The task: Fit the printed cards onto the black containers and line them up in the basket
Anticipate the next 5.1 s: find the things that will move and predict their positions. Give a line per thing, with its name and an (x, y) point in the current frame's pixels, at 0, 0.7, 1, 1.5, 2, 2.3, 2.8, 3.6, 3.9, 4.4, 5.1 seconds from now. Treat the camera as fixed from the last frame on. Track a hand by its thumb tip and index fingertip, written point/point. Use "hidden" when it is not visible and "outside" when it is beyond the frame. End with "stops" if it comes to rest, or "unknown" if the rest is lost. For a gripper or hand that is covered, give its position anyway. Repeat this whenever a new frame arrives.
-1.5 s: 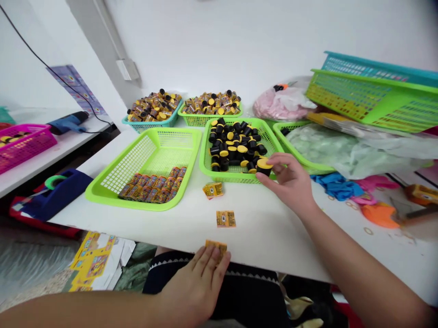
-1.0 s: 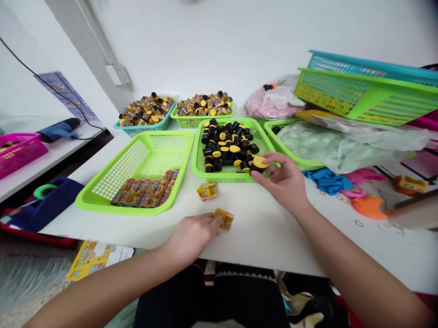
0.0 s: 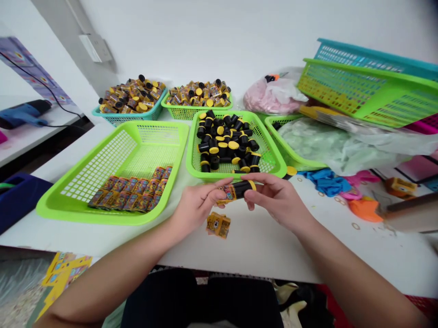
black container with yellow lid: (242, 189) (233, 199) (230, 195) (232, 201) (224, 201) (220, 207) (200, 202) (159, 179) (148, 173) stops
black container with yellow lid: hidden hidden hidden hidden hidden hidden hidden (252, 153) (257, 156) (255, 165) (239, 186)
yellow printed card sleeve: (227, 193) (225, 202) (225, 198) (232, 209) (222, 206) (217, 209) (194, 208) (157, 181) (148, 175) stops
yellow printed card sleeve: hidden hidden hidden hidden hidden hidden hidden (219, 224) (225, 227) (221, 237) (221, 191)
left hand: (227, 190)/(231, 195) (236, 212)/(224, 161) (236, 206)/(218, 161) (240, 208)/(212, 159) (243, 213)/(211, 163) (239, 222)/(222, 166) (211, 208)/(204, 185) (155, 168)/(152, 158) (225, 242)/(220, 202) (208, 262)/(223, 250) (223, 190)/(219, 205)
right hand: (244, 193)/(241, 179) (242, 201)/(237, 188) (239, 197)/(234, 187) (228, 212)/(227, 192) (224, 213)/(223, 197) (222, 223)/(220, 209) (228, 195)/(230, 173) (240, 156)/(248, 143) (254, 161)/(258, 149) (251, 169)/(253, 158) (247, 185)/(239, 176)

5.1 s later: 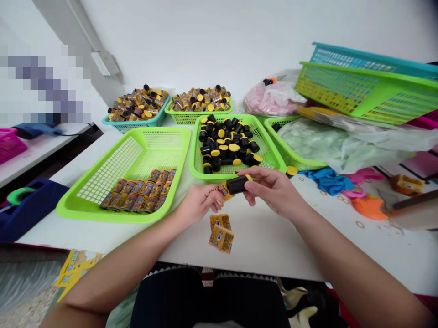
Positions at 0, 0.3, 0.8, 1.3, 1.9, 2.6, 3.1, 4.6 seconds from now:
black container with yellow lid: (238, 185) (231, 189) (220, 190) (219, 196) (214, 200) (148, 173) hidden (145, 175)
black container with yellow lid: hidden hidden hidden hidden hidden hidden (245, 161) (255, 177)
yellow printed card sleeve: (223, 191) (221, 192) (216, 193) (218, 201) (215, 204) (149, 177) hidden (145, 177)
yellow printed card sleeve: (222, 239) (222, 239) (222, 239) (222, 239) (222, 239) (222, 239) (222, 239) (234, 186)
left hand: (224, 190)/(221, 204) (230, 200)/(231, 185) (232, 198)/(208, 158) (231, 203)/(207, 166) (226, 208)/(218, 173) (166, 180)/(158, 172) (152, 170)/(147, 168) (232, 182)/(234, 191)
right hand: (245, 184)/(239, 176) (237, 199)/(231, 183) (223, 201)/(225, 194) (225, 208)/(216, 190) (212, 214)/(208, 199) (242, 165)/(247, 161) (252, 170)/(249, 168) (263, 178)/(260, 166)

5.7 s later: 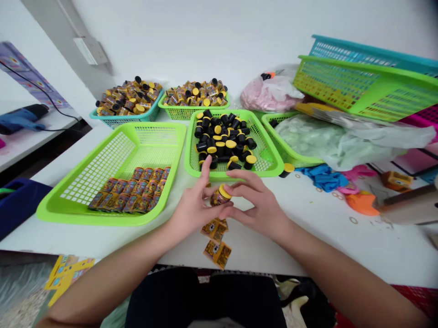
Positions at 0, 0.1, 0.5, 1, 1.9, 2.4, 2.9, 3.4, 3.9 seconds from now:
black container with yellow lid: (221, 195) (219, 192) (218, 202) (212, 201) (207, 207) (118, 159) (120, 164) (123, 169) (126, 174)
black container with yellow lid: hidden hidden hidden hidden hidden (232, 163) (257, 154) (252, 161) (258, 166)
yellow printed card sleeve: (217, 198) (213, 195) hidden hidden (205, 212) (118, 162) (120, 166) (123, 171) (126, 176)
yellow printed card sleeve: (218, 252) (218, 252) (218, 252) (218, 252) (218, 252) (218, 252) (218, 252) (217, 269) (234, 190)
left hand: (229, 204)/(203, 157) (229, 202)/(199, 156) (240, 213)/(232, 169) (231, 211)/(220, 162) (224, 213)/(218, 172) (135, 161)/(130, 158) (145, 162)/(144, 148) (212, 299)/(228, 282) (238, 189)/(235, 195)
right hand: (222, 210)/(226, 196) (217, 217)/(218, 194) (220, 212)/(215, 197) (216, 215)/(212, 201) (218, 215)/(219, 199) (233, 168)/(228, 163) (252, 158)/(254, 146) (250, 168)/(251, 155) (259, 167)/(255, 152)

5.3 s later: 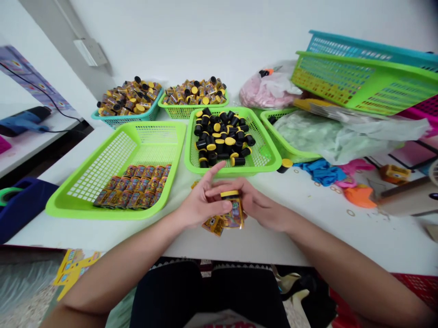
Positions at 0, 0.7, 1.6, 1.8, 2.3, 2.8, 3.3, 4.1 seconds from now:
black container with yellow lid: (231, 207) (204, 185) hidden hidden hidden hidden hidden hidden
black container with yellow lid: hidden hidden (232, 159) (237, 149) (248, 155) (258, 151) (247, 170) (233, 181)
yellow printed card sleeve: (233, 213) (198, 189) hidden hidden hidden hidden hidden hidden
yellow printed card sleeve: (214, 224) (214, 224) (214, 224) (214, 224) (206, 249) (215, 195) (229, 183) (217, 184)
left hand: (232, 204)/(223, 162) (210, 193)/(207, 178) (119, 165)/(126, 154) (157, 181)/(172, 165) (198, 272)/(212, 253) (220, 200)/(223, 198) (229, 182)/(235, 182) (230, 193)/(227, 160)
right hand: (247, 203)/(219, 194) (238, 184)/(237, 161) (235, 164)/(228, 161) (236, 155)/(236, 145) (246, 160)/(250, 147) (253, 158)/(258, 137) (250, 165)/(245, 156) (230, 193)/(237, 177)

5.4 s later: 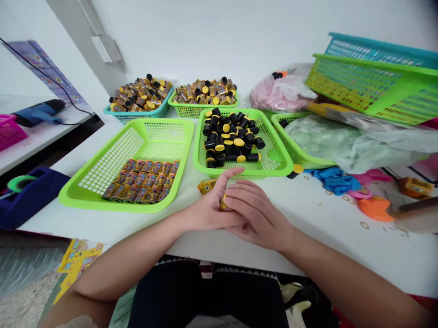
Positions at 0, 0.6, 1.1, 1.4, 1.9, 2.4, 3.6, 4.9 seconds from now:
black container with yellow lid: (225, 201) (223, 195) (192, 182) (168, 148) (173, 153) (177, 158) stops
black container with yellow lid: hidden hidden hidden (250, 161) (280, 140) (270, 151) (261, 168) (225, 183)
yellow printed card sleeve: (223, 205) (206, 196) (188, 186) (168, 150) (173, 155) (177, 160) stops
yellow printed card sleeve: (221, 219) (221, 219) (221, 219) (221, 219) (221, 219) (216, 243) (237, 185) (222, 185)
left hand: (248, 216)/(246, 171) (241, 209)/(227, 154) (207, 187)/(196, 170) (174, 146)/(171, 147) (180, 150)/(181, 146) (216, 275)/(221, 252) (232, 181)/(235, 193) (239, 187)/(206, 144)
right hand: (226, 223)/(220, 202) (225, 211)/(220, 198) (232, 171)/(230, 160) (256, 165)/(246, 161) (273, 145)/(283, 133) (263, 154)/(266, 143) (269, 166)/(256, 156) (232, 199)/(230, 174)

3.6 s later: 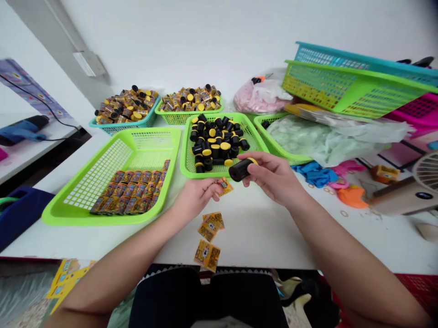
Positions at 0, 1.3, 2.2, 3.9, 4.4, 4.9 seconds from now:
black container with yellow lid: (242, 169) (212, 186) (203, 194) (159, 166) stops
black container with yellow lid: hidden hidden hidden (241, 161) (246, 171) (234, 189)
yellow printed card sleeve: (224, 187) (207, 188) (195, 200) (158, 168) stops
yellow printed card sleeve: (207, 256) (207, 256) (207, 256) (214, 210) (224, 187) (223, 197)
left hand: (219, 183)/(223, 195) (224, 189)/(191, 150) (218, 203)/(210, 177) (211, 221)/(218, 222) (223, 181)/(224, 191) (222, 195)/(220, 208)
right hand: (247, 167)/(237, 159) (218, 201)/(213, 178) (206, 210)/(196, 192) (243, 166)/(247, 154) (251, 168)/(248, 161) (233, 188)/(232, 183)

